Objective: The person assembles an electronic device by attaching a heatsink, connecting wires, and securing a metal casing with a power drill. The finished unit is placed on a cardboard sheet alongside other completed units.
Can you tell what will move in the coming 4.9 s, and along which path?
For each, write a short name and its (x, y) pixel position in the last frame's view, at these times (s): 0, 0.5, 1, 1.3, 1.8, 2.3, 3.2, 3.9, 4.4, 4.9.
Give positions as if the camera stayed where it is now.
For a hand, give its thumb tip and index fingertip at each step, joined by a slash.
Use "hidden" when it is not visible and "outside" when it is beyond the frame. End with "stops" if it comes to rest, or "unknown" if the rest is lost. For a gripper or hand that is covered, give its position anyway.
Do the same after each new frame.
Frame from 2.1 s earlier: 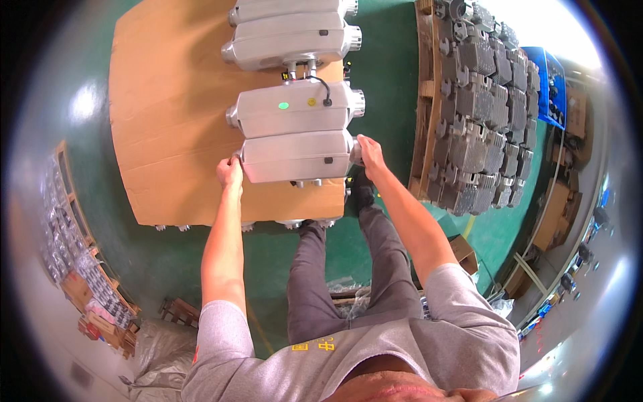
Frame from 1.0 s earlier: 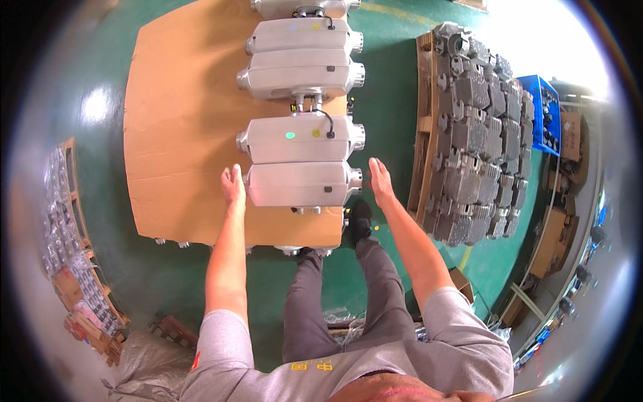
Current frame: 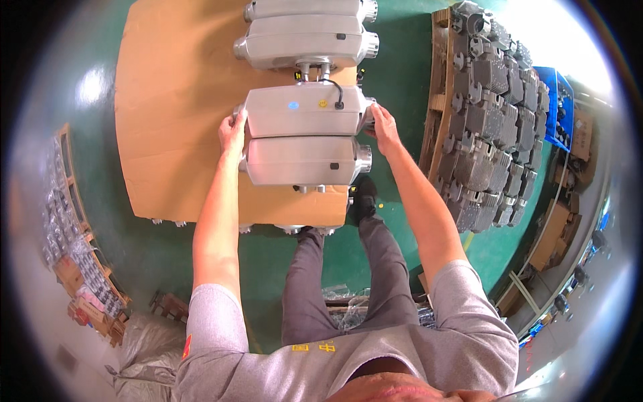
left hand: (243, 110)/(242, 118) (232, 162)/(222, 160) (291, 290)/(284, 283) (307, 293)/(303, 283) (316, 283)/(311, 271) (417, 282)/(411, 274) (431, 276)/(427, 270) (513, 255)/(510, 251) (530, 270)/(544, 263) (541, 261)/(541, 254)
right hand: (372, 105)/(370, 104) (389, 173)/(389, 170) (426, 264)/(424, 261) (445, 284)/(440, 281) (435, 327)/(431, 325) (449, 321)/(447, 319) (475, 325)/(472, 322) (447, 331)/(443, 330) (447, 332)/(445, 330) (479, 321)/(477, 319)

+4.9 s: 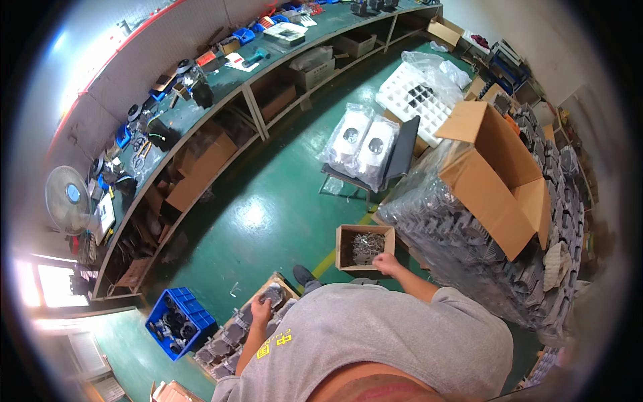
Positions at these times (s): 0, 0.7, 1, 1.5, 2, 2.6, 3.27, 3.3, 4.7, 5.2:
silver metal casing: (350, 136) (350, 136) (347, 136) (348, 138) (336, 123) (296, 51) (279, 29) (279, 29) (284, 35) (281, 40)
clear bubble wrap bag: (348, 136) (348, 136) (346, 137) (348, 143) (340, 131) (304, 58) (283, 42) (283, 43) (290, 60) (388, 46)
left hand: (268, 301)/(261, 295) (233, 273)/(232, 271) (220, 251)/(220, 251) (221, 181)/(221, 185) (233, 146)/(232, 147) (268, 60)/(264, 65) (286, 36)/(275, 38) (286, 36)/(275, 38) (261, 33)/(262, 37) (259, 30)/(260, 36)
right hand: (371, 263)/(371, 264) (328, 191)/(332, 188) (331, 152)/(342, 152) (337, 152)/(346, 151) (331, 134)/(338, 134) (299, 56)/(303, 54) (290, 27)/(291, 29) (290, 27)/(291, 29) (315, 35)/(314, 38) (407, 11)/(408, 16)

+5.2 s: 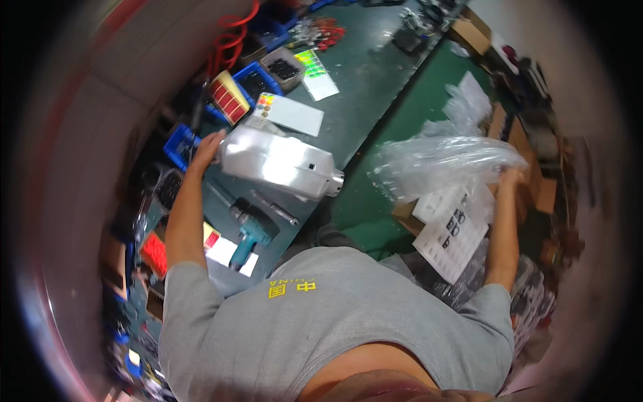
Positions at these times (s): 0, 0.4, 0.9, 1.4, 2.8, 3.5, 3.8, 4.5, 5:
silver metal casing: (278, 163) (273, 165) (266, 157) (271, 157) (277, 151) (278, 150) (274, 157) (275, 148) (275, 148)
clear bubble wrap bag: (447, 164) (368, 143) (368, 143) (368, 143) (368, 143) (368, 143) (368, 143) (368, 143) hidden
white sheet of round gold stickers: (289, 114) (289, 114) (289, 114) (289, 114) (289, 114) (289, 114) (289, 114) (282, 109) (320, 133)
left hand: (222, 133)/(226, 139) (211, 143)/(214, 143) (210, 123)/(218, 129) (222, 123)/(222, 123) (327, 202)/(323, 200) (315, 205)/(320, 195) (305, 208)/(316, 195) (285, 230)/(282, 225) (301, 131)/(295, 129)
right hand: (513, 166)/(507, 167) (401, 165)/(414, 142) (324, 192)/(328, 176) (328, 184)/(323, 190) (230, 104)/(225, 108) (201, 122)/(207, 119) (210, 125)/(211, 124) (287, 105)/(287, 105) (326, 126)/(322, 128)

